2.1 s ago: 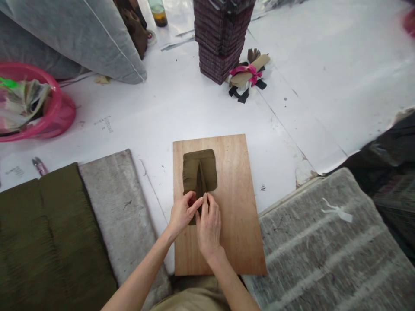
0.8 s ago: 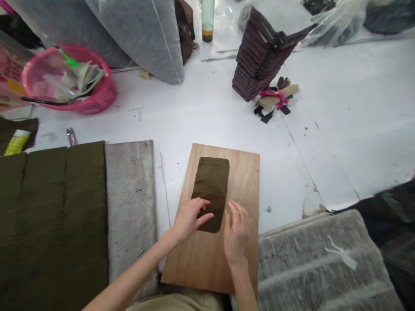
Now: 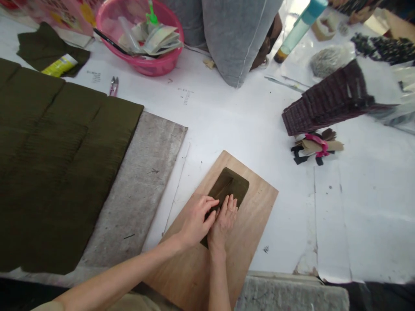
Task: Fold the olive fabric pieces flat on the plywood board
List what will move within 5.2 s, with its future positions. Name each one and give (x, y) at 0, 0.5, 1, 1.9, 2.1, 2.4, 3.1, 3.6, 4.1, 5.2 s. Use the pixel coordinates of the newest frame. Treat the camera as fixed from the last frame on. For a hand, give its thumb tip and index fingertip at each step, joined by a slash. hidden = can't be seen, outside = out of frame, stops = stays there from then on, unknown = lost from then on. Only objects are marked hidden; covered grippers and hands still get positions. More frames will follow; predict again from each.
stack of olive fabric pieces: (228, 192) (227, 192) (226, 194) (224, 195) (222, 197) (225, 196) (224, 199) (225, 197) (220, 201) (221, 203)
left hand: (214, 212)/(220, 203) (212, 226)/(219, 218) (208, 227)/(215, 222) (196, 241)/(203, 237) (195, 249)/(200, 249) (202, 223)/(210, 220) (203, 219)/(213, 207) (207, 209)/(218, 199) (207, 187)/(218, 178) (204, 186)/(216, 179)
right hand: (220, 210)/(228, 197) (220, 211)/(231, 199) (220, 212)/(226, 198) (223, 213)/(229, 196) (219, 209)/(228, 196) (220, 208)/(227, 196) (214, 225)/(223, 212) (215, 216)/(224, 202) (214, 202)/(224, 189) (205, 218)/(215, 201)

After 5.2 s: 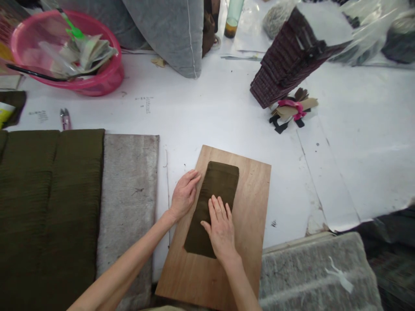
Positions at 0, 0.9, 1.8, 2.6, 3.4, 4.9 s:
olive fabric piece with clipped corners: (202, 237) (202, 237) (202, 237) (202, 237) (208, 256) (216, 249)
left hand: (193, 187)/(202, 176) (193, 187)/(202, 178) (193, 187)/(202, 177) (191, 195)/(195, 189) (199, 227)/(193, 228) (199, 221)/(197, 222)
right hand: (204, 217)/(208, 198) (198, 221)/(204, 201) (200, 214)/(205, 193) (226, 240)/(224, 227) (222, 233)/(221, 235) (223, 230)/(223, 233)

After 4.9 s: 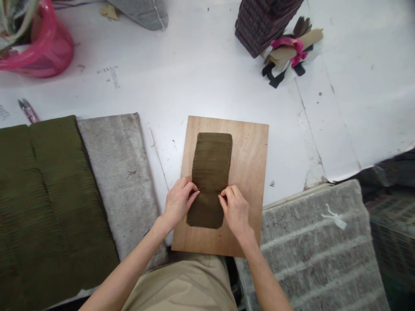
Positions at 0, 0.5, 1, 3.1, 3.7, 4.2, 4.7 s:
left hand: (197, 192)/(196, 192) (196, 191)/(196, 187) (197, 190)/(197, 186) (198, 205)/(194, 206) (197, 210)/(194, 219) (198, 210)/(189, 218) (194, 200)/(188, 204)
right hand: (222, 196)/(222, 198) (222, 195)/(224, 193) (223, 193)/(225, 190) (222, 193)/(225, 182) (223, 193)/(227, 182) (223, 193)/(227, 182) (223, 192)/(227, 186)

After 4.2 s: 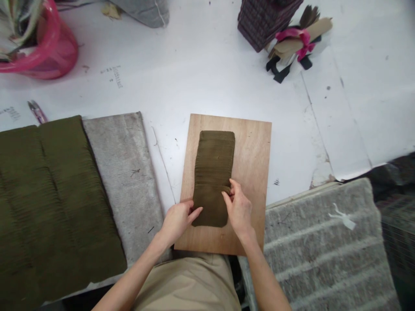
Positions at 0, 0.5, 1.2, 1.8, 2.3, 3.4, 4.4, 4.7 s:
left hand: (200, 208)/(192, 216) (197, 198)/(191, 202) (198, 190)/(198, 186) (198, 192)/(199, 193) (205, 191)/(208, 184) (216, 193)/(211, 193) (201, 192)/(193, 196) (200, 192)/(194, 192)
right hand: (226, 192)/(230, 181) (226, 190)/(230, 184) (226, 190)/(229, 187) (226, 191)/(229, 187) (226, 192)/(228, 189) (226, 195)/(225, 196) (226, 191)/(228, 185) (226, 191)/(227, 186)

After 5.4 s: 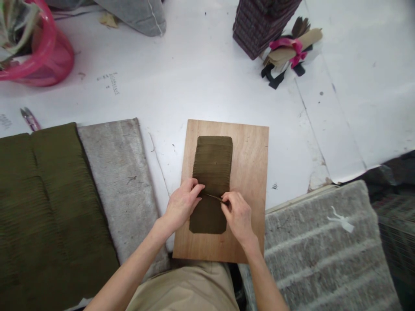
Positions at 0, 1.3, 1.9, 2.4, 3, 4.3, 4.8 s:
left hand: (198, 197)/(203, 188) (197, 189)/(193, 193) (198, 189)/(193, 194) (198, 189)/(193, 193) (198, 189)/(195, 189) unknown
right hand: (225, 202)/(223, 203) (224, 195)/(228, 186) (225, 194)/(228, 191) (224, 194)/(227, 189) (224, 194)/(226, 195) (220, 203)/(221, 201) (217, 204)/(218, 196)

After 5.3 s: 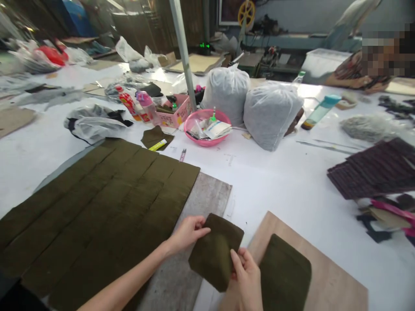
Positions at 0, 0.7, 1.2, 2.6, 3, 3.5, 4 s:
olive fabric piece with clipped corners: (217, 251) (206, 192) (207, 191) stops
left hand: (211, 229)/(205, 233) (200, 181)/(197, 183) (200, 179)/(196, 182) stops

